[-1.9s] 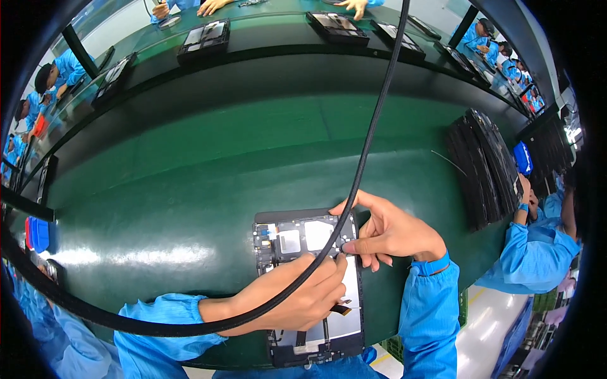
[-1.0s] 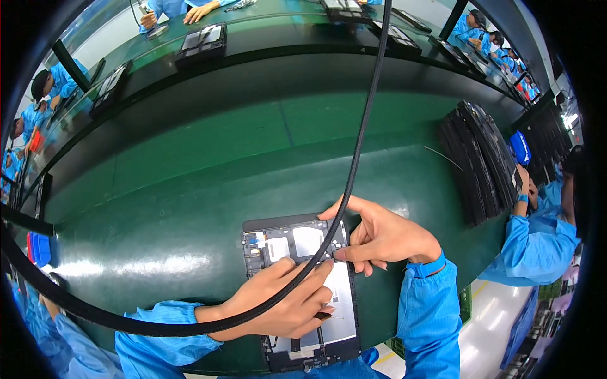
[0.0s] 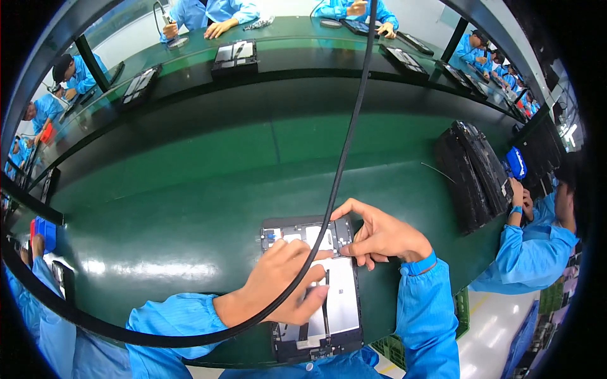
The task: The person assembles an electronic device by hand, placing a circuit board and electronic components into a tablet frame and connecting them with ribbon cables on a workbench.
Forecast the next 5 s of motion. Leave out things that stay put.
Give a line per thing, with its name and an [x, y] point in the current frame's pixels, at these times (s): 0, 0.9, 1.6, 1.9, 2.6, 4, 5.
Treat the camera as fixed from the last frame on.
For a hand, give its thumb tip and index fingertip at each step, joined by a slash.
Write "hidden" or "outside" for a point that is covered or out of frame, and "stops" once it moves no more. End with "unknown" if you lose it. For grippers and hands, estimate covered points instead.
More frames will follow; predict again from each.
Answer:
open black tablet frame with circuit board: [312, 287] [283, 297] [293, 289] [292, 289] [295, 290] [303, 286] [301, 285]
left hand: [324, 295]/[317, 279] [269, 337]/[277, 323] [274, 337]/[275, 322] [273, 318]/[269, 303] [276, 312]/[271, 301] [275, 309]/[268, 289] [264, 289]/[268, 266]
right hand: [342, 252]/[333, 219] [304, 309]/[295, 301] [296, 288]/[291, 282] [294, 286]/[292, 282] [289, 273]/[284, 271] [276, 267]/[270, 253] [283, 257]/[284, 250]

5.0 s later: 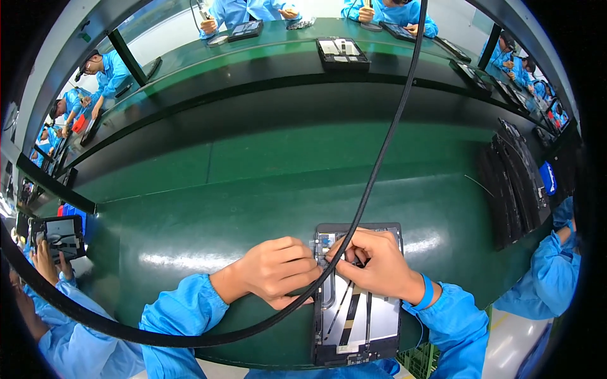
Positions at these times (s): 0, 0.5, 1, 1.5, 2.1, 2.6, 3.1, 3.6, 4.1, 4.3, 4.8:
open black tablet frame with circuit board: [358, 294] [359, 295] [370, 306] [370, 227] [291, 128] [271, 134] stops
open black tablet frame with circuit board: [525, 169] [525, 169] [525, 169] [525, 169] [513, 156] [461, 169] [348, 273] [333, 265] stops
left hand: [310, 293]/[317, 271] [312, 284]/[320, 268] [314, 279]/[316, 274] [334, 273]/[366, 258] [312, 189]/[317, 153] [333, 233]/[345, 200] [328, 226]/[328, 193] [310, 220]/[316, 189] [288, 247]/[300, 199] [285, 247]/[301, 201] [290, 248]/[310, 201]
right hand: [333, 263]/[334, 256] [333, 261]/[334, 256] [361, 232]/[362, 214] [513, 187]/[527, 170] [515, 200]/[530, 161] [460, 243]/[491, 184] [377, 346]/[359, 289] [365, 312]/[377, 280] [328, 226]/[328, 220] [322, 219]/[326, 217] [325, 230]/[328, 226]

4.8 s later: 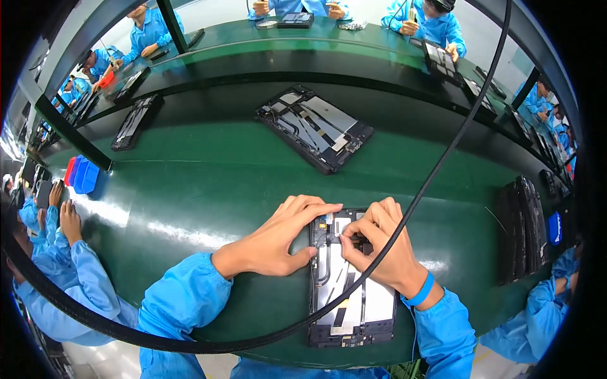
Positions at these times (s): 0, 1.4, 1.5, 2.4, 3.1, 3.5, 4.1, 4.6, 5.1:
open black tablet frame with circuit board: [352, 278] [375, 278] [377, 279] [381, 278] [383, 279] [380, 279] [379, 278] [381, 278] [384, 278]
left hand: [308, 250]/[340, 207] [318, 257]/[327, 248] [324, 259]/[333, 249] [327, 255]/[339, 246] [344, 272]/[356, 252] [348, 293]/[360, 274] [368, 282]/[380, 263] [375, 281]/[389, 259] [380, 278]/[381, 257]
right hand: [347, 239]/[353, 235] [363, 254]/[367, 250] [364, 250]/[370, 248] [371, 244]/[378, 244] [380, 239]/[387, 236] [385, 238]/[391, 241] [384, 237]/[394, 243] [385, 239]/[395, 244] [388, 228]/[388, 231]

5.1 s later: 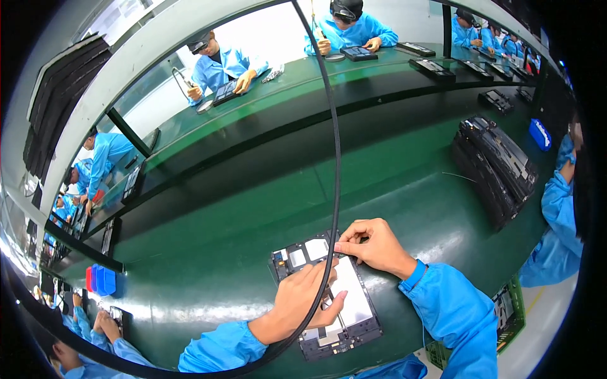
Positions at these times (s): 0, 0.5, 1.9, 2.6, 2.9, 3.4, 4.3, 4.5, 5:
open black tablet frame with circuit board: [325, 294] [324, 294] [324, 295] [325, 295] [327, 296] [328, 295] [337, 289] stops
left hand: [344, 293]/[333, 275] [340, 291]/[339, 262] [333, 291]/[336, 283] [333, 293]/[334, 285] [339, 300]/[336, 276] [340, 298]/[337, 275] [289, 273]/[284, 256] [282, 269]/[277, 250] [290, 268]/[282, 250]
right hand: [333, 248]/[339, 249] [329, 250]/[327, 242] [341, 259]/[312, 224] [346, 261]/[317, 233] [348, 261]/[318, 233] [350, 258]/[323, 235] [348, 230]/[337, 214] [348, 230]/[338, 213] [344, 234]/[336, 214]

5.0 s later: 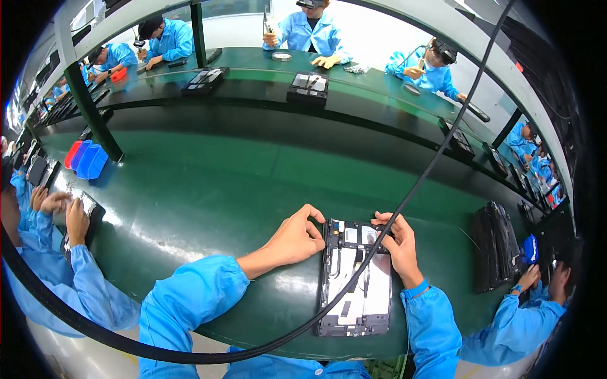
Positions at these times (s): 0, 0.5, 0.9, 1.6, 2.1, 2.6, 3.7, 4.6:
left hand: [320, 242]/[318, 222] [324, 254]/[319, 228] [307, 286]/[304, 283] [304, 311]/[313, 300] [298, 309]/[311, 299] [302, 306]/[312, 297] [310, 299]/[312, 282] [305, 298]/[313, 282]
right hand: [378, 236]/[379, 216] [341, 283]/[336, 263] [335, 290]/[339, 286] [328, 284]/[329, 275] [323, 282]/[326, 274] [323, 281]/[325, 272] [326, 279]/[325, 272] [321, 277]/[325, 271]

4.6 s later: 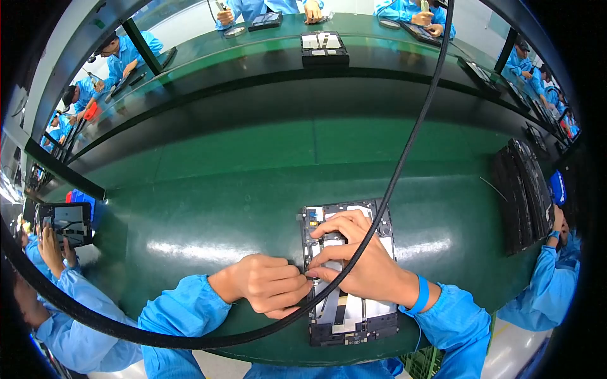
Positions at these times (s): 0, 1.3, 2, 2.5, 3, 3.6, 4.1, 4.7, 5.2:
left hand: [300, 301]/[306, 282] [307, 292]/[304, 275] [307, 272]/[302, 256] [305, 267]/[304, 249] [302, 278]/[306, 257] [306, 263]/[306, 244] stops
right hand: [314, 275]/[318, 268] [322, 257]/[319, 253] [316, 247]/[318, 242] [323, 244]/[324, 234] [321, 237]/[326, 231] stops

